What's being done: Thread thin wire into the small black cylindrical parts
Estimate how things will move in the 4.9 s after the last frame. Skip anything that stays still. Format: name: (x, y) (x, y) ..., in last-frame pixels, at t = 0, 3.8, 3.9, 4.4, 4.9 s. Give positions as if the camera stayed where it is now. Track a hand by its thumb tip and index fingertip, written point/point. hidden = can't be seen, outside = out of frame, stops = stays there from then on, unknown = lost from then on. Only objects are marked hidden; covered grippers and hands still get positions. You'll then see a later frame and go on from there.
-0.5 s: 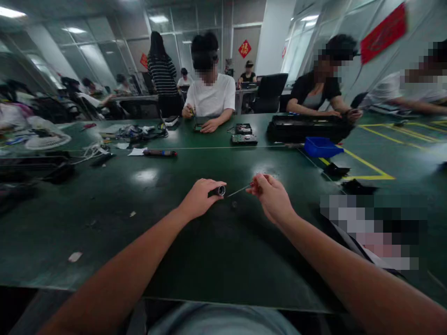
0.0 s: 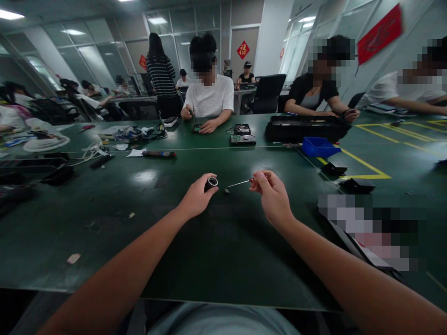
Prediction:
black cylindrical part with silver rim: (211, 183) (91, 184) (115, 179) (204, 179) (220, 196)
thin red-handled screwdriver: (247, 181) (244, 186) (244, 186) (246, 186) (243, 191)
left hand: (216, 187)/(217, 177) (104, 179)/(104, 172) (119, 175)/(120, 168) (206, 181)/(212, 170) (220, 202)/(228, 193)
right hand: (258, 172)/(253, 176) (251, 176)/(248, 181) (252, 176)/(248, 181) (252, 176)/(249, 181) (246, 180)/(243, 188)

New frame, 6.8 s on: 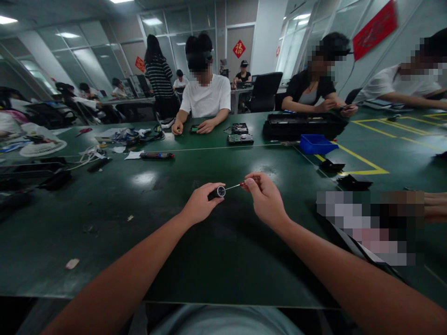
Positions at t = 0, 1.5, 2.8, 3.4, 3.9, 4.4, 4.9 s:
black cylindrical part with silver rim: (218, 193) (215, 191) (218, 195) (212, 185) (216, 192) (202, 183) (187, 174)
left hand: (222, 198)/(226, 185) (220, 197)/(223, 184) (220, 200)/(226, 188) (217, 190)/(218, 177) (221, 192)/(224, 189) (226, 200)/(225, 199) (190, 162)/(190, 165)
right hand: (247, 178)/(245, 179) (244, 182)/(240, 184) (251, 174)/(247, 181) (252, 174)/(248, 180) stops

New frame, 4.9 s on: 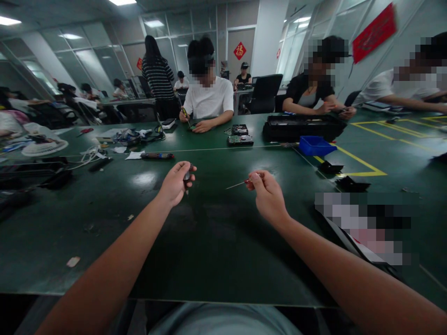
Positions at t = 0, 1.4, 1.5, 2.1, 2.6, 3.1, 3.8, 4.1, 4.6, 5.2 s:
black cylindrical part with silver rim: (188, 174) hidden hidden hidden hidden (36, 219) (158, 180) (212, 188) (215, 194) (216, 192)
thin red-handled screwdriver: (244, 182) (242, 184) (243, 185) (242, 184) (242, 184) (241, 184) (239, 186) (238, 196) (239, 189) (238, 186)
right hand: (254, 173)/(249, 177) (250, 175)/(246, 180) (250, 175)/(246, 180) (249, 176)/(245, 180) (249, 176)/(246, 181) (249, 176)/(245, 181) (244, 181)/(241, 182) (236, 185)/(240, 192) (245, 181)/(243, 182) (245, 181)/(242, 181)

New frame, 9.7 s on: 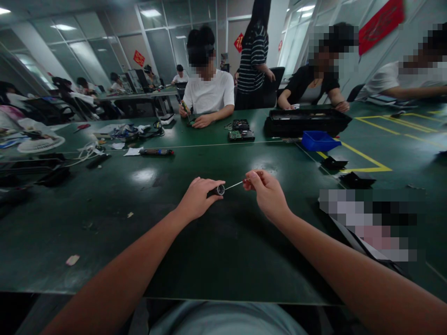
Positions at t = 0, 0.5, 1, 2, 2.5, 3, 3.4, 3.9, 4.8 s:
black cylindrical part with silver rim: (217, 191) (217, 190) (217, 191) (218, 190) (217, 190) (217, 190) (218, 191) (217, 191) (207, 178)
thin red-handled screwdriver: (242, 182) (241, 185) (240, 186) (242, 183) (242, 182) (240, 185) (239, 187) (240, 184) (249, 172)
left hand: (221, 196)/(225, 183) (222, 196)/(225, 183) (222, 197)/(225, 184) (221, 196)/(226, 183) (221, 196)/(225, 183) (223, 197)/(224, 184) (222, 197)/(225, 185) (223, 197)/(225, 185) (213, 180)/(214, 172)
right hand: (249, 172)/(245, 177) (243, 177)/(245, 186) (244, 179)/(241, 185) (247, 174)/(246, 178) (249, 176)/(246, 178) (242, 178)/(244, 184) (244, 180)/(240, 184) (245, 178)/(244, 177) (258, 168)/(254, 169)

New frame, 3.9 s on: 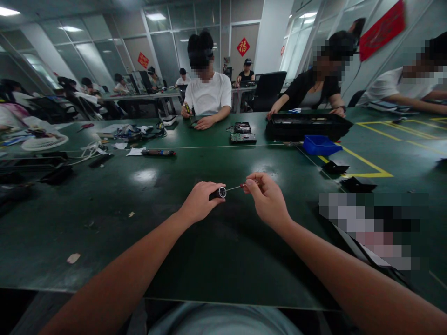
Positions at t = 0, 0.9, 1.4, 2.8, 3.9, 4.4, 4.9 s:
black cylindrical part with silver rim: (219, 193) (209, 180) (224, 197) (103, 180) hidden hidden (65, 186)
thin red-handled screwdriver: (242, 186) (251, 175) (250, 177) (248, 180) stops
left hand: (224, 199)/(226, 187) (215, 182)/(216, 174) (231, 199)/(233, 198) (107, 169)/(106, 171) unknown
right hand: (247, 180)/(246, 180) (260, 171)/(256, 172) (259, 173)/(255, 173) (256, 175)/(252, 175) stops

